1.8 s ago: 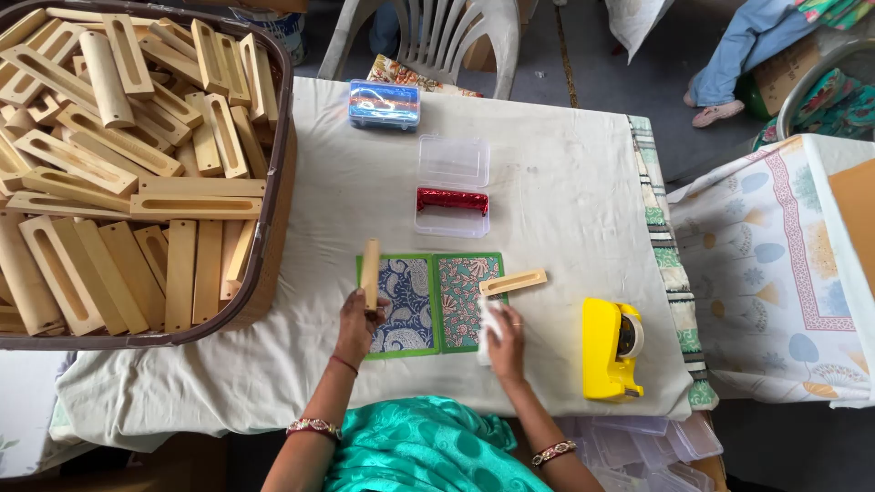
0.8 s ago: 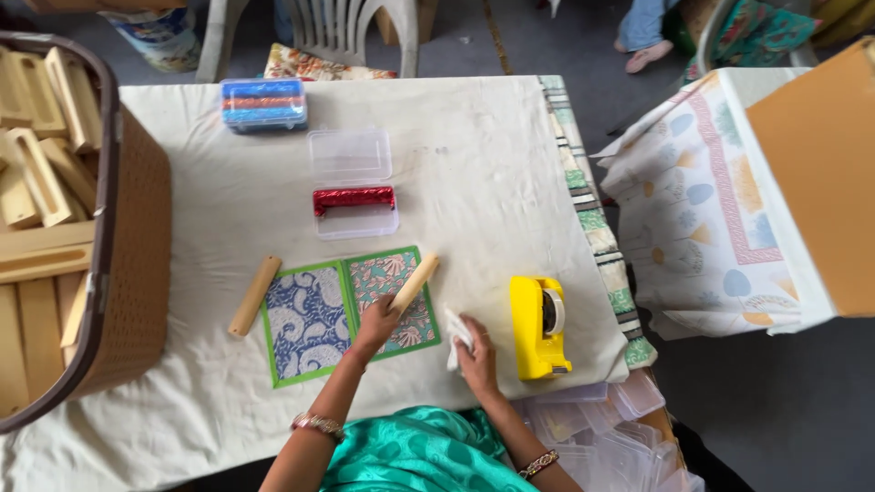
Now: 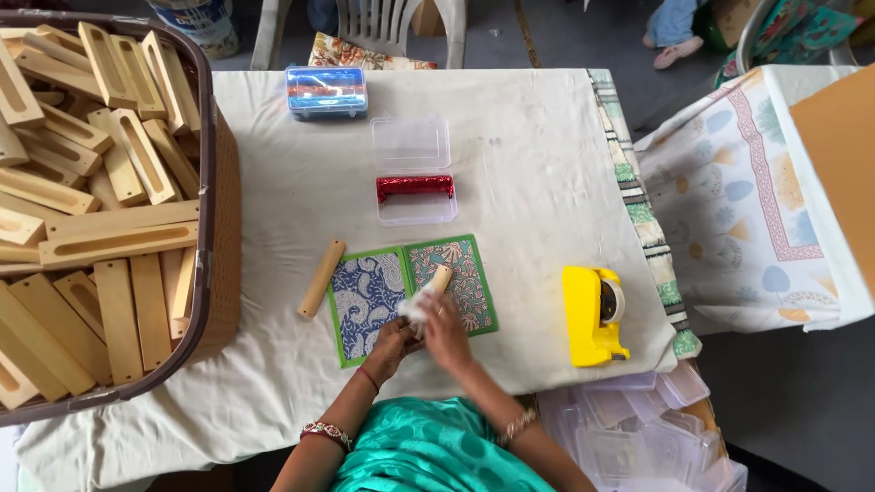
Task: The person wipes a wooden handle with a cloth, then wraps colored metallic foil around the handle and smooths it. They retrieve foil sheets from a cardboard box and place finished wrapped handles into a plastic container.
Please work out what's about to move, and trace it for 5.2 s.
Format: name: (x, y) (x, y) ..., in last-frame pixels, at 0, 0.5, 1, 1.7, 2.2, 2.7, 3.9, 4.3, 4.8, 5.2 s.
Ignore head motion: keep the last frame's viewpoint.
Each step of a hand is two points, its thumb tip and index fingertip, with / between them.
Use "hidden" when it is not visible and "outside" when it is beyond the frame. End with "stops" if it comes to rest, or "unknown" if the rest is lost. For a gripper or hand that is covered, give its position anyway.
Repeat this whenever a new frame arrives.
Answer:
white wiping cloth: (414, 306) (440, 274) (440, 270) (433, 283) (422, 315) (437, 312) (422, 311) (448, 281) (415, 358) (436, 294)
left hand: (415, 330)/(421, 319) (419, 324)/(430, 319) (426, 328)/(430, 320) (421, 327)/(416, 321) (402, 312)/(418, 309) (405, 314)/(416, 308) (405, 314)/(415, 304) (405, 312)/(415, 301) (396, 305)/(411, 299) (401, 309)/(413, 303)
right hand: (427, 320)/(419, 301) (446, 291)/(444, 270) (448, 285)/(444, 267) (438, 301)/(433, 285) (432, 325)/(422, 310) (443, 312)/(435, 299) (431, 323)/(425, 308) (451, 288)/(446, 269) (420, 350)/(409, 339) (436, 314)/(430, 301)

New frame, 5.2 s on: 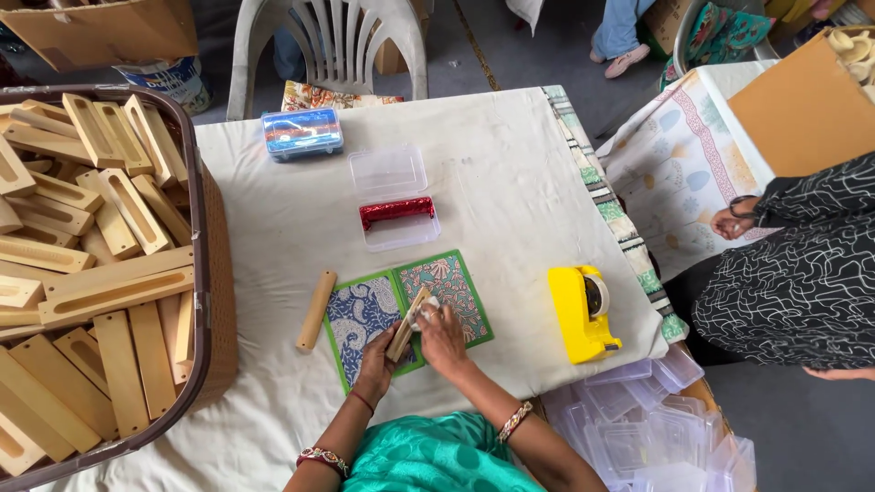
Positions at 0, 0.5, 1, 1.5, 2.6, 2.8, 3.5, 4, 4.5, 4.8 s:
white wiping cloth: (424, 313) (447, 341) (413, 294) (390, 324) (377, 350) (414, 382) (399, 296) (392, 336) (387, 332) (400, 311)
left hand: (391, 332)/(402, 325) (392, 333)/(398, 323) (383, 328)/(397, 344) (373, 329)/(386, 340) (356, 326)/(392, 324) (379, 325)/(393, 323) (386, 332)/(393, 345) (366, 324)/(389, 332) (366, 323)/(387, 338) (372, 324)/(385, 341)
right hand: (426, 333)/(419, 320) (447, 338)/(441, 319) (420, 307)/(410, 290) (408, 343)/(389, 326) (389, 369)/(372, 351) (419, 375)/(401, 367) (411, 305)/(399, 292) (409, 348)/(392, 332) (400, 340)/(391, 329) (409, 324)/(395, 315)

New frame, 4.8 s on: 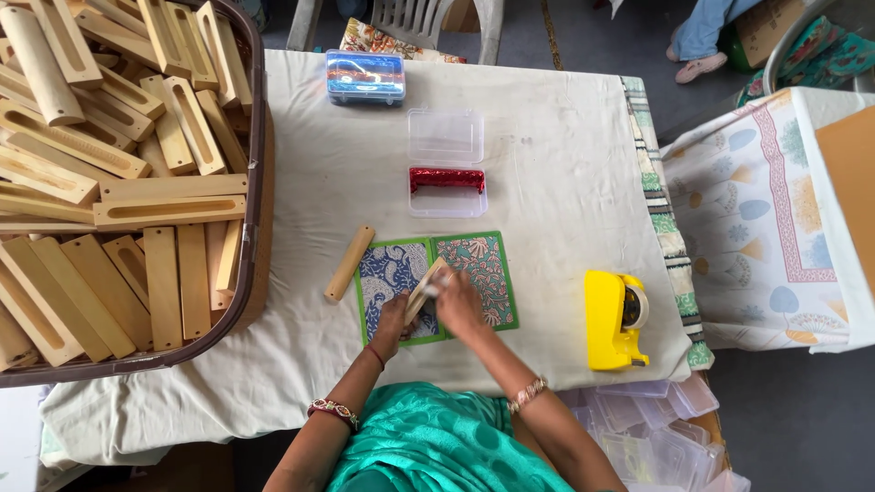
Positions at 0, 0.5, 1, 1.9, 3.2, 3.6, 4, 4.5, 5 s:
slotted wooden handle half: (424, 290) (429, 288) (428, 303) (440, 289) (431, 306) (432, 315) (441, 293) (433, 304) (429, 294)
white wiping cloth: (436, 283) (419, 331) (432, 262) (414, 314) (426, 268) (436, 275) (432, 332) (411, 284) (411, 310)
left hand: (405, 290)/(415, 309) (399, 291)/(416, 299) (395, 291)/(413, 314) (398, 293)/(417, 305) (398, 291)/(415, 311) (400, 293)/(419, 306) (411, 302)/(417, 314) (415, 312)/(419, 307) (417, 322)/(420, 312)
right hand: (443, 297)/(430, 286) (422, 333)/(411, 318) (438, 280)/(432, 260) (423, 327)/(414, 318) (436, 291)/(425, 268) (439, 299)/(440, 275) (435, 329)/(426, 311) (426, 300)/(416, 281) (425, 330)/(412, 312)

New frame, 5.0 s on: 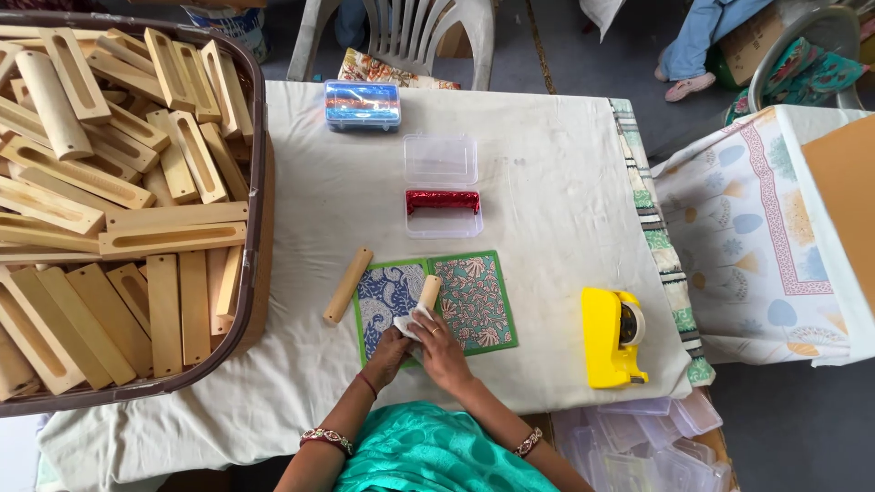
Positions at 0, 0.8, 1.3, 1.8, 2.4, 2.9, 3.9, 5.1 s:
slotted wooden handle half: (347, 286) (347, 286) (347, 286) (355, 275) (400, 293) (420, 297) (415, 303) (421, 298)
slotted wooden handle half: (425, 305) (440, 296) (500, 260) (500, 294) stops
white wiping cloth: (410, 324) (452, 332) (502, 323) (498, 327) (493, 337) (448, 294) (430, 287) (404, 317)
left hand: (417, 337)/(420, 326) (425, 330)/(431, 314) (445, 309)/(456, 283) (348, 297)/(344, 273) (398, 315)/(389, 292) (405, 332)/(401, 300) (400, 335)/(394, 313) (395, 340)/(393, 312)
right hand: (425, 344)/(411, 326) (460, 343)/(451, 323) (505, 336)/(504, 320) (501, 338)/(504, 321) (498, 336)/(500, 319) (457, 316)/(438, 299) (436, 304)/(421, 299) (408, 344)/(397, 329)

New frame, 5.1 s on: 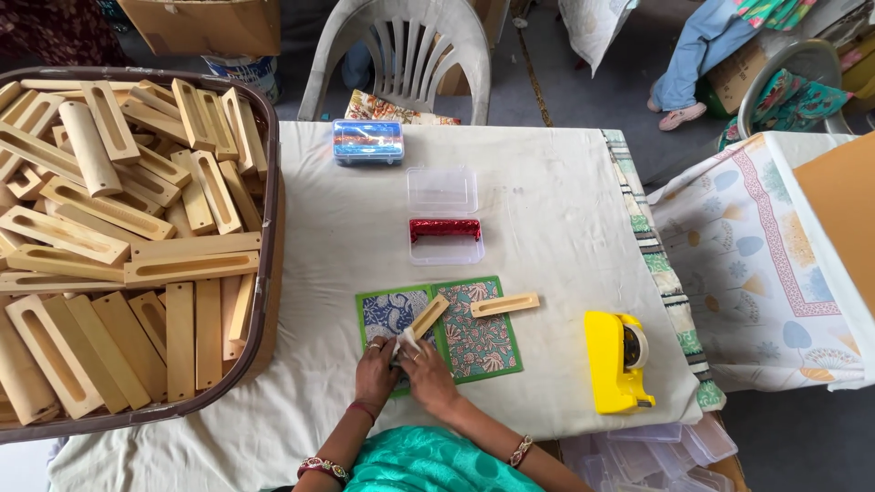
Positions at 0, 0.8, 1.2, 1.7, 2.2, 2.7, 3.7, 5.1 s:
white wiping cloth: (406, 342) (435, 319) (405, 333) (420, 331) (440, 306) (430, 296) (415, 336) (388, 340)
left hand: (397, 366)/(396, 337) (403, 359)/(396, 338) (401, 360)/(395, 343) (401, 359)/(395, 338) (397, 344)/(405, 348) (407, 354)/(409, 347) (391, 342)/(400, 344) (366, 335)/(393, 337)
right hand: (410, 369)/(400, 354) (440, 329)/(432, 318) (420, 353)/(406, 336) (435, 357)/(415, 337) (451, 324)/(444, 304) (439, 317)/(425, 297) (427, 358)/(419, 335) (412, 355)/(390, 336)

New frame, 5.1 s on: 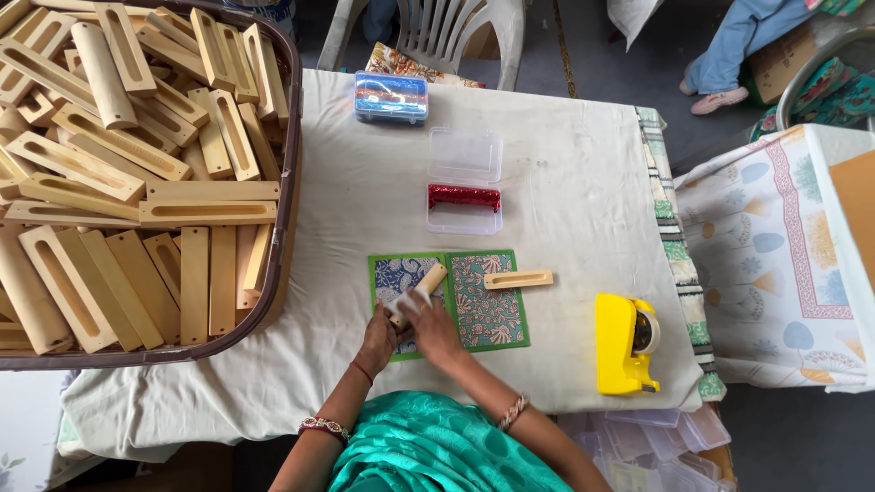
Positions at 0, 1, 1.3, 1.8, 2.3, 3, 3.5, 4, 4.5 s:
slotted wooden handle half: (518, 279) (518, 279) (518, 279) (518, 279) (518, 279) (518, 274) (494, 274) (434, 306) (432, 300)
white wiping cloth: (405, 305) (447, 284) (410, 324) (415, 317) (436, 291) (552, 324) stops
left hand: (378, 300)/(403, 305) (395, 305)/(409, 303) (392, 305)/(411, 302) (393, 305)/(413, 301) (408, 314)/(413, 301) (400, 306)/(410, 301) (394, 303)/(411, 302) (405, 306)/(415, 300) (414, 311)/(418, 302)
right hand: (423, 323)/(403, 303) (446, 303)/(442, 288) (421, 342)/(407, 324) (420, 343)/(406, 328) (441, 316)/(421, 294) (525, 299)/(528, 278) (486, 286)/(496, 257) (445, 299)/(453, 274) (451, 296)/(455, 270)

